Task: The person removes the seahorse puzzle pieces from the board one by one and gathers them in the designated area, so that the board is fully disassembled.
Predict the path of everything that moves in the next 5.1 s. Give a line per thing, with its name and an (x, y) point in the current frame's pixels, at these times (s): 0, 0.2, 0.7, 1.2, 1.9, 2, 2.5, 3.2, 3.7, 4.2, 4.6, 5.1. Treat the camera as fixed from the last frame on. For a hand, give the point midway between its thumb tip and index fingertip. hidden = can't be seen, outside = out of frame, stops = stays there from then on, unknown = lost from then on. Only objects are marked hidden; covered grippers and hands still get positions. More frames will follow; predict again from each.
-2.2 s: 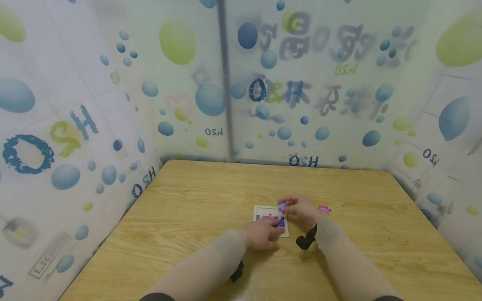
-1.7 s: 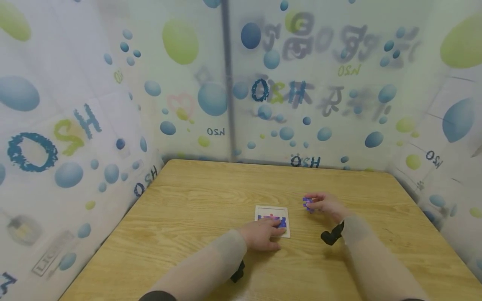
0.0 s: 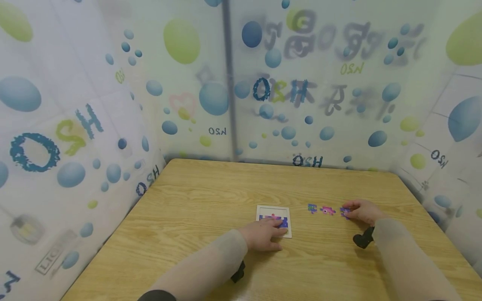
right hand: (341, 211) (340, 209) (312, 201) (284, 205) (270, 215) (270, 215) (270, 215) (271, 214) (270, 214) (267, 211) (257, 216) (257, 219)

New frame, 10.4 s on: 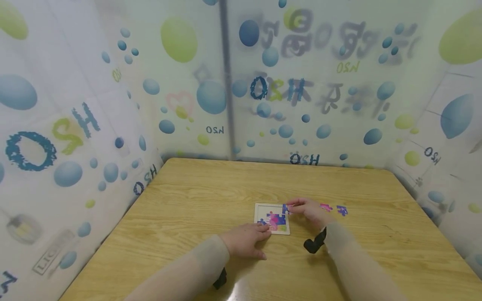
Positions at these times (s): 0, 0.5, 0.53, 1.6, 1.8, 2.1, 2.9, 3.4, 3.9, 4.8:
blue puzzle piece with white patch: (286, 209) (308, 211) (308, 212) (312, 217) stops
right hand: (282, 207) (304, 210) (305, 211) (308, 215) (303, 212) (287, 210) (266, 216) stops

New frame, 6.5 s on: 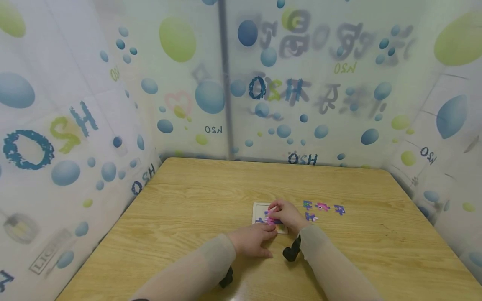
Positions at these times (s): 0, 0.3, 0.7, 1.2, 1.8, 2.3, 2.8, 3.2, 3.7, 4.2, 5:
pink puzzle piece: (270, 213) (270, 213) (271, 209) (280, 205) (302, 209) (318, 214) (326, 220) stops
right hand: (265, 212) (265, 211) (266, 207) (275, 201) (297, 204) (312, 209) (322, 215) (324, 217) (323, 216) (301, 206) (271, 214)

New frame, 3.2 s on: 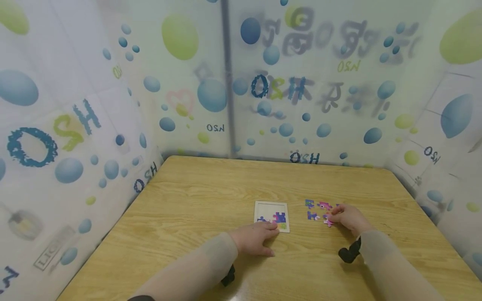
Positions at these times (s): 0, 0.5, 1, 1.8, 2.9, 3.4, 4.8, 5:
right hand: (326, 216) (325, 215) (303, 205) (273, 213) stops

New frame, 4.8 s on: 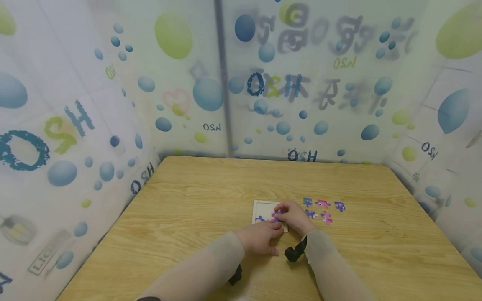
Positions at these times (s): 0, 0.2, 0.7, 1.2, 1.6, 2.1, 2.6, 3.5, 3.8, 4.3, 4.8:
dark blue puzzle piece with pink tab: (277, 216) (277, 216) (277, 216) (278, 215) (278, 215) (278, 211) (292, 210) (335, 215) (341, 218) stops
right hand: (271, 214) (272, 214) (273, 213) (275, 213) (276, 212) (277, 209) (289, 207) (331, 213) (340, 217) stops

